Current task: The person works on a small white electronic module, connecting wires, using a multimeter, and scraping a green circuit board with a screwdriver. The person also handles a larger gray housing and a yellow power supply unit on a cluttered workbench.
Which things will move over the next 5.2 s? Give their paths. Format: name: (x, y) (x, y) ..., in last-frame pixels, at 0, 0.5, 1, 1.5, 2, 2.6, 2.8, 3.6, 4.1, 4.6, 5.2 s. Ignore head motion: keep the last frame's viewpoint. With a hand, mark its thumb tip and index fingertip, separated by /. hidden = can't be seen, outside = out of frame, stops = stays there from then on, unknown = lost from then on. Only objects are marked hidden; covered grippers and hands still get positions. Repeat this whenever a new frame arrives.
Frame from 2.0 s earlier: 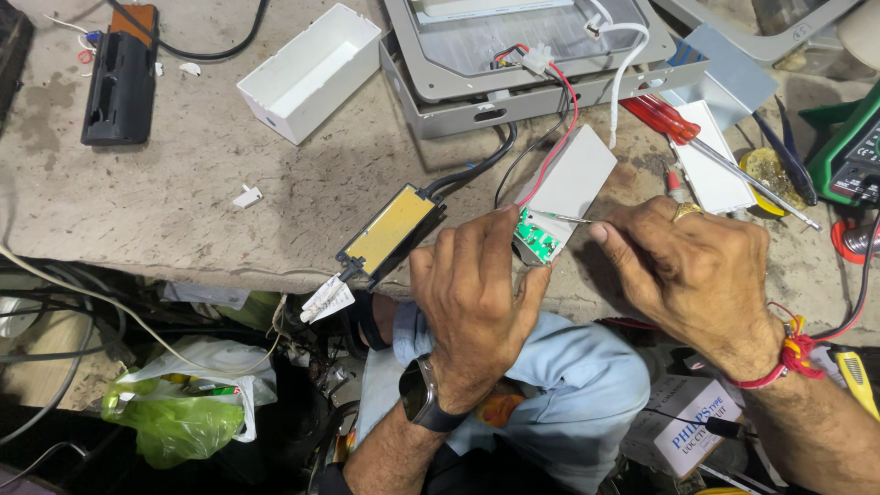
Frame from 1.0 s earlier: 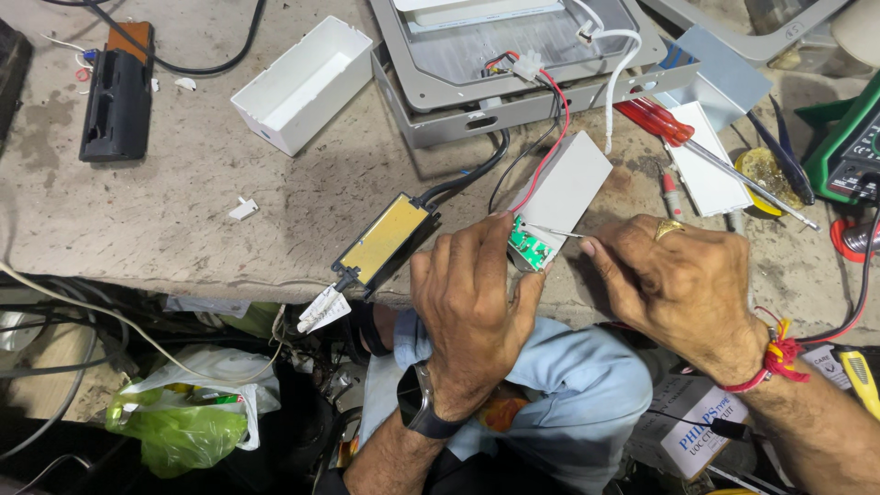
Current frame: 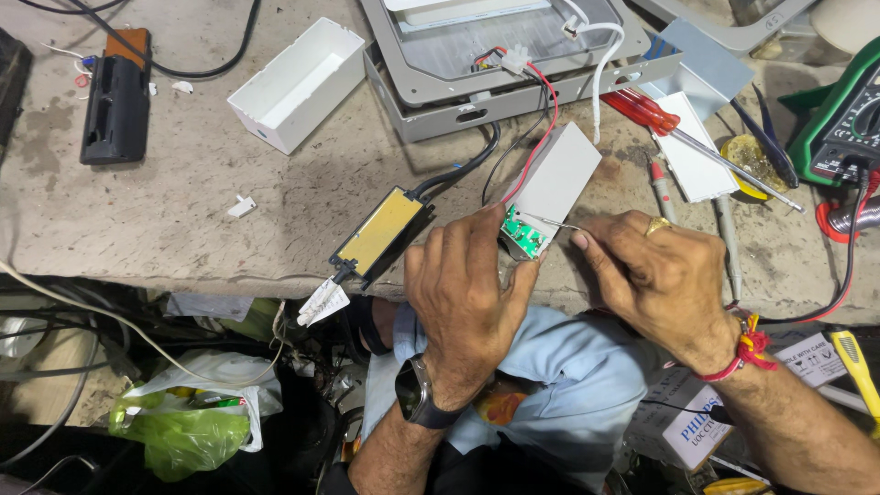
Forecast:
thin metal blade tool: (561, 224) (560, 232) (566, 234) (577, 234) (573, 243) (588, 265) (589, 264) (583, 258) (583, 266) (594, 232) (585, 254)
left hand: (534, 262)/(494, 204) (530, 264)/(495, 209) (538, 255)/(491, 208) (544, 256)/(487, 214) (555, 265)/(490, 226) (579, 279)/(506, 254) (578, 277)/(506, 254) (571, 272)/(509, 247) (571, 275)/(510, 247) (570, 275)/(511, 245) (570, 282)/(525, 255)
right hand: (581, 239)/(591, 234) (579, 249)/(590, 245) (581, 252)/(590, 246) (596, 253)/(601, 244) (615, 281)/(608, 247) (639, 320)/(619, 277) (635, 324)/(616, 275) (645, 311)/(609, 265) (616, 308)/(612, 276) (631, 258)/(622, 233) (633, 317)/(604, 252)

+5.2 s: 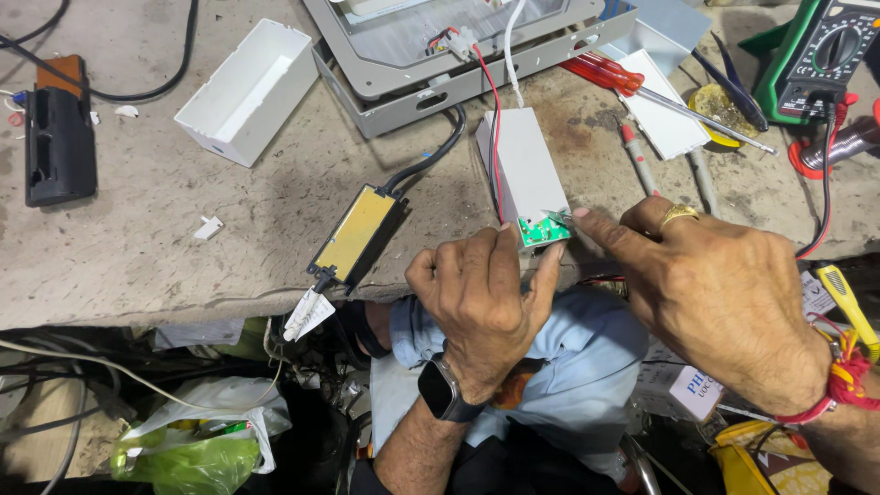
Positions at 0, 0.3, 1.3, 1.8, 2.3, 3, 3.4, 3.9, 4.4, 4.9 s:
left hand: (558, 252)/(509, 231) (553, 254)/(507, 231) (537, 243)/(539, 209) (501, 214)/(496, 197) (518, 236)/(517, 195) (528, 231)/(534, 210) (525, 232)/(536, 208) (533, 235)/(529, 205) stops
right hand: (624, 278)/(587, 217) (619, 285)/(577, 224) (609, 246)/(565, 216) (639, 248)/(591, 200) (625, 276)/(568, 215) (631, 247)/(601, 220) (637, 269)/(586, 220) (642, 265)/(597, 216) (637, 257)/(610, 227) (597, 241)/(571, 219)

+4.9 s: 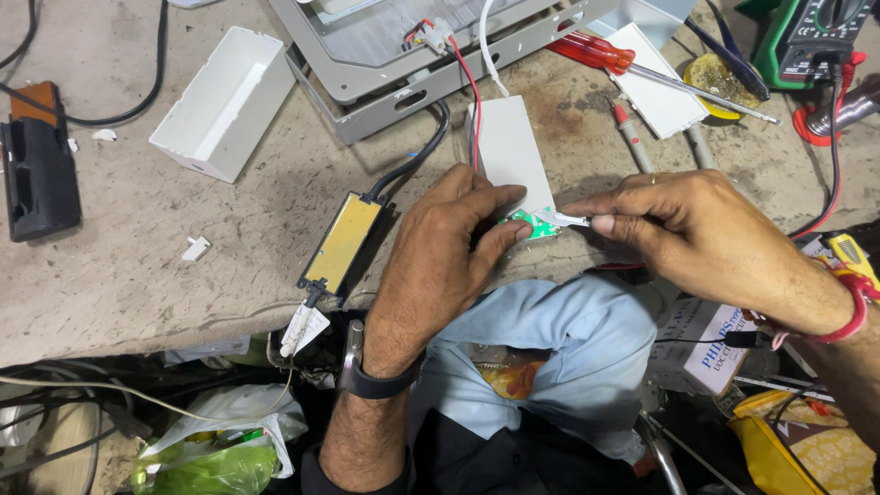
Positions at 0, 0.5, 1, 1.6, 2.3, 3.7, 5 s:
thin metal blade tool: (573, 220) (560, 221) (549, 210) (570, 199) (554, 202) (576, 200) (569, 197)
left hand: (524, 234)/(519, 192) (525, 234)/(520, 192) (528, 230)/(528, 198) (446, 181)/(457, 178) (554, 252)/(524, 180) (540, 219)/(537, 208) (541, 232)/(522, 225)
right hand: (595, 228)/(568, 207) (609, 245)/(572, 216) (616, 248)/(567, 206) (627, 229)/(593, 190) (637, 246)/(575, 190) (636, 226)/(600, 189) (612, 209)/(582, 191)

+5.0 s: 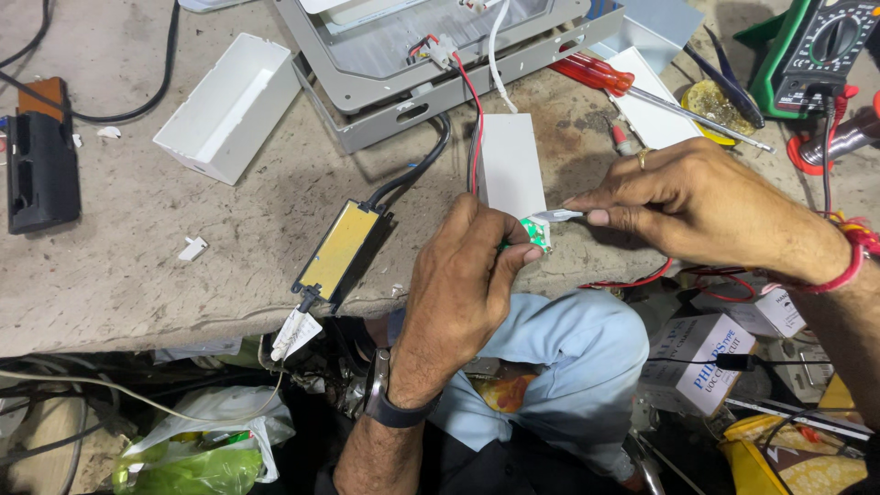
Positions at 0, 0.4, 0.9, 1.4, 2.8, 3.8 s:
white module with exposed green circuit board: (510, 179) (514, 184) (514, 179) (522, 185) (522, 222) (517, 186)
thin metal blade tool: (564, 214) (557, 218) (565, 221) (585, 247) (554, 250) (558, 192)
left hand: (534, 248)/(515, 240) (492, 205)/(500, 193) (541, 234)/(533, 224) (509, 176)/(502, 182) (557, 72)/(546, 70) (490, 75)/(504, 111)
right hand: (605, 228)/(576, 209) (627, 241)/(581, 209) (597, 234)/(573, 210) (618, 267)/(606, 241) (569, 276)/(575, 245) (534, 220)/(551, 246)

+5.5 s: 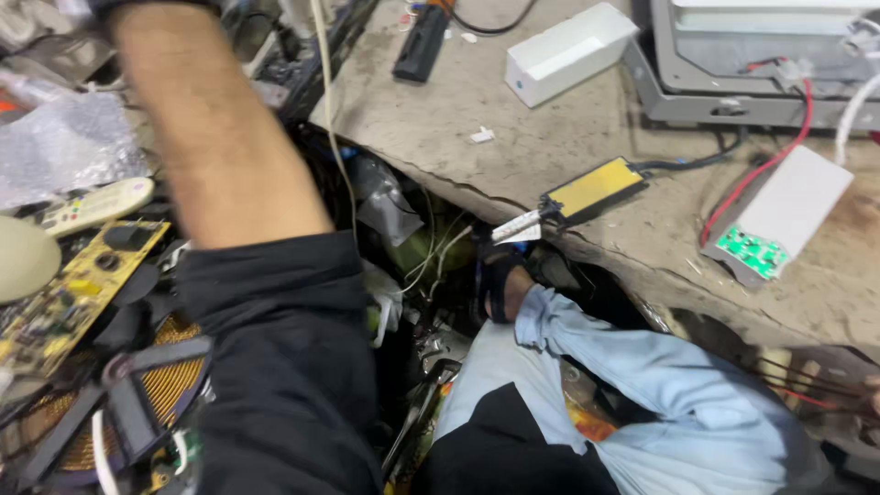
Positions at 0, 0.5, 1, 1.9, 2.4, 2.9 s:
white module with exposed green circuit board: (784, 213) (784, 213) (764, 211) (773, 209) stops
thin metal blade tool: hidden outside (855, 202) (803, 220) (773, 238) (755, 255)
left hand: (292, 12)/outside (747, 303)/(716, 215) (727, 259)/(691, 186) (744, 264)/(701, 187) (746, 269)/(694, 190) (743, 280)/(695, 185)
right hand: (825, 387)/(795, 374) outside (878, 224)/(876, 228) (818, 244)/(818, 248) (791, 261)/(788, 263) (773, 275)/(767, 277)

